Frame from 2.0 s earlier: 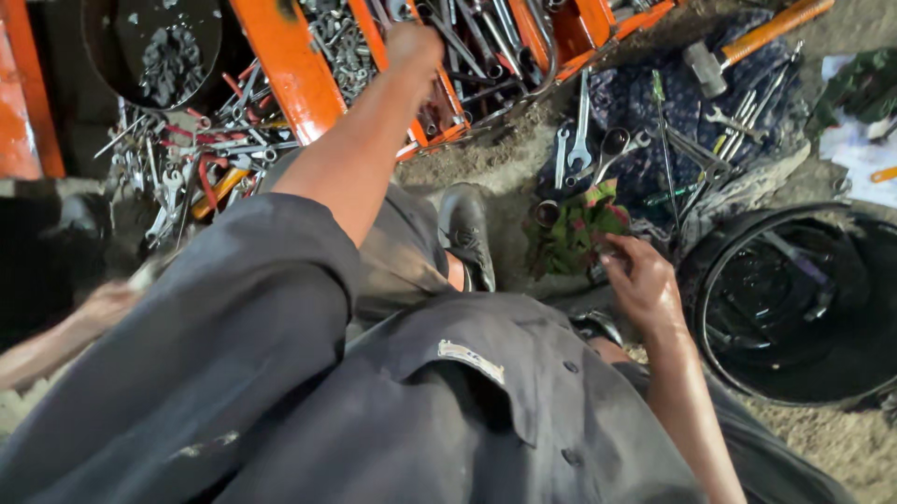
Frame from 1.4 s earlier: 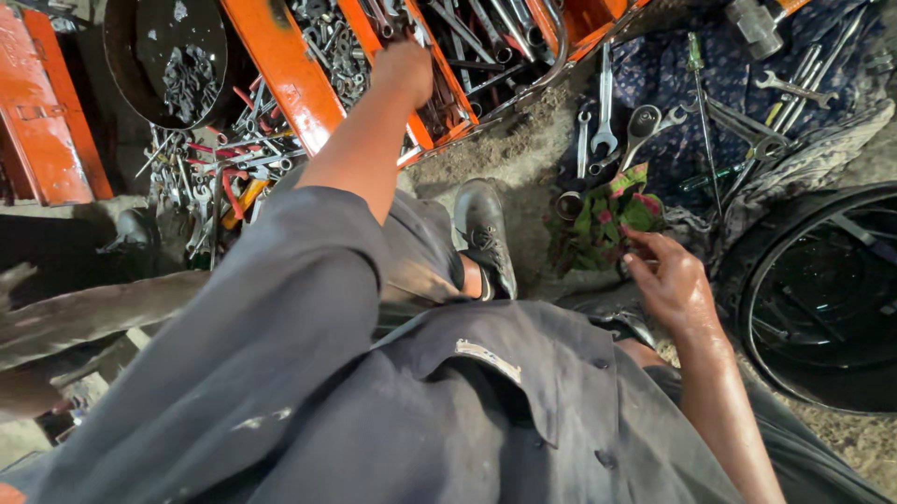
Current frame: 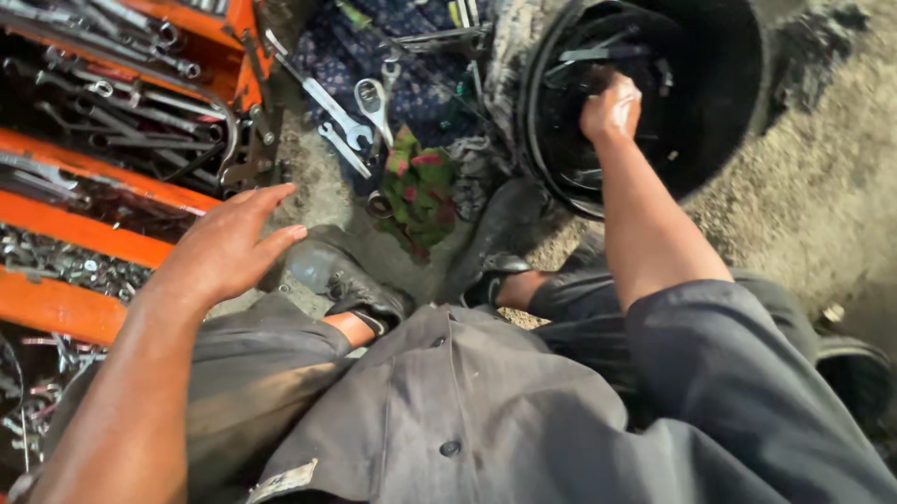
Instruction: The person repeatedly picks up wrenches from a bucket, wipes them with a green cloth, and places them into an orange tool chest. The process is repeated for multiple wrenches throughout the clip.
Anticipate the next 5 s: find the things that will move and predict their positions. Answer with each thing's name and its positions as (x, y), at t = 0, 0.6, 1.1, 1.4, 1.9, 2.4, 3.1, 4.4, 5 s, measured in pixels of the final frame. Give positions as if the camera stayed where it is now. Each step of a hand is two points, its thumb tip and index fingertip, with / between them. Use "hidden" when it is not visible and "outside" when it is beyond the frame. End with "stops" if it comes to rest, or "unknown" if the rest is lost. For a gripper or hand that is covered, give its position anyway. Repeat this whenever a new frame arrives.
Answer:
green cloth with red pattern: (416, 193) (416, 193) (388, 181) (412, 204) (383, 210) (403, 213) (395, 232) (405, 250) (427, 228)
L-shaped hex wrench: hidden (586, 119) (489, 186) (445, 210) (383, 269) hidden hidden hidden (262, 206)
left hand: (298, 232)/(283, 185) (315, 218)/(299, 177) (402, 211)/(400, 205) (389, 202)/(386, 188) (372, 212)/(382, 216) (378, 207)/(399, 199) (380, 213)/(377, 223) (398, 221)/(409, 214) (279, 198)/(287, 209)
right hand: (597, 93)/(592, 72) (592, 135)/(601, 134) (512, 215)/(511, 214) (459, 215)/(455, 211) (390, 284)/(385, 276) (399, 272)/(394, 257) (415, 227)/(397, 242) (445, 228)/(450, 208) (371, 291)/(357, 258)

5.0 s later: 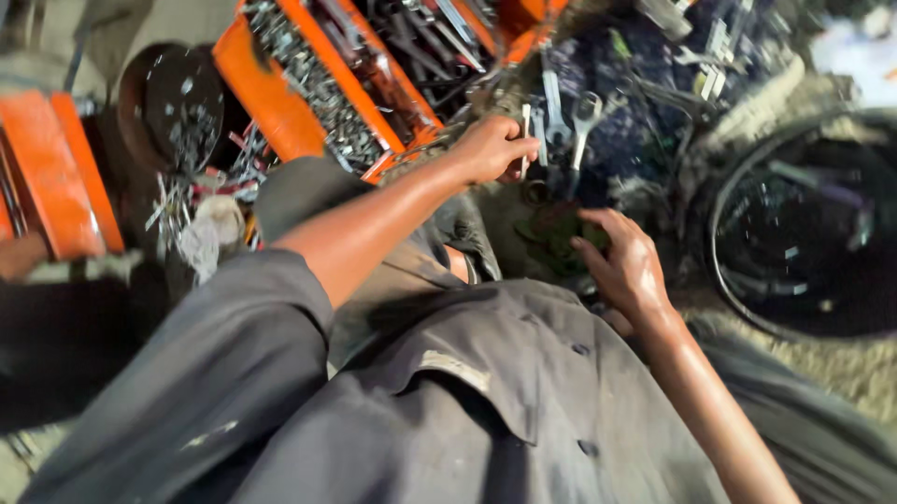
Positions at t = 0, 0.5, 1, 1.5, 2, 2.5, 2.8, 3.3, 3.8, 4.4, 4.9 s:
L-shaped hex wrench: (526, 137) (383, 73) (394, 87) (406, 102) (419, 118) (419, 118) (419, 118) (419, 118) hidden hidden hidden
left hand: (534, 141)/(527, 154) (388, 77)/(372, 85) (432, 94)/(418, 91) (466, 153)/(467, 128) (485, 181)/(484, 149) (488, 178)/(486, 149) (495, 179)/(496, 148) (500, 189)/(505, 151) (498, 192)/(499, 156) (593, 235)/(582, 230) (580, 214)/(581, 223)
right hand: (572, 242)/(580, 210) (576, 250)/(580, 229) (575, 273)/(587, 247) (694, 211)/(702, 198) (808, 240)/(830, 188) (840, 158)/(841, 153) (853, 205)/(873, 197) (875, 253)/outside outside/(896, 243) (605, 213)/(600, 205) (612, 212)/(604, 200)

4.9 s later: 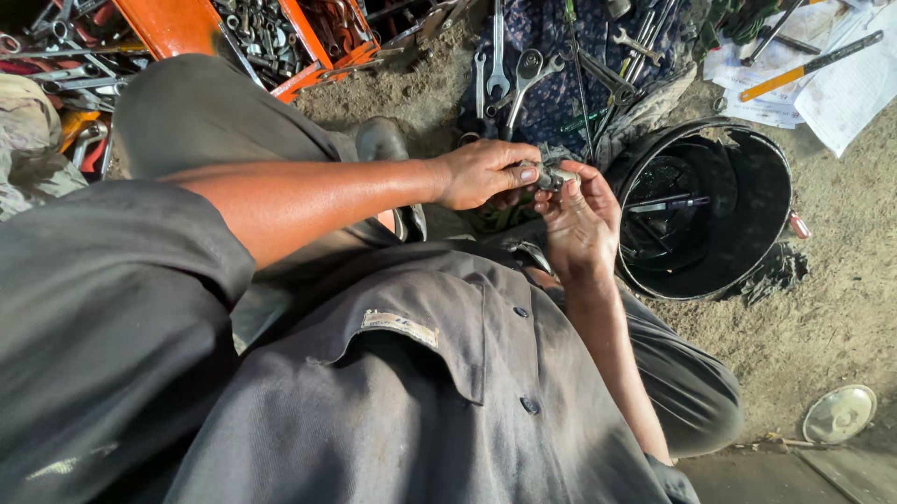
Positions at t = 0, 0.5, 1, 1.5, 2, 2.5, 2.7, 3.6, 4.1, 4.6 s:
green cloth with red pattern: (502, 210) (502, 210) (502, 210) (502, 210) (502, 210) (502, 210) (502, 210) (662, 146) (667, 132) (639, 133)
short metal socket tool: (548, 178) (563, 152) outside hidden hidden hidden hidden hidden hidden hidden
left hand: (534, 171)/(528, 180) (546, 154)/(546, 148) (433, 9)/outside (468, 42)/(467, 11) (515, 32)/(505, 33) (473, 99)/(464, 77) (474, 118)/(462, 92) (671, 178)/(689, 168) (685, 180)/(689, 138) (655, 171)/(674, 185)
right hand: (571, 177)/(565, 162) (553, 159)/(562, 145) (528, 211)/(527, 203) (513, 204)/(515, 201) (532, 192)/(533, 187) (528, 208)/(542, 195) (542, 192)/(546, 189) (692, 185)/(694, 158) (762, 259)/(649, 150) (674, 146)/(669, 122)

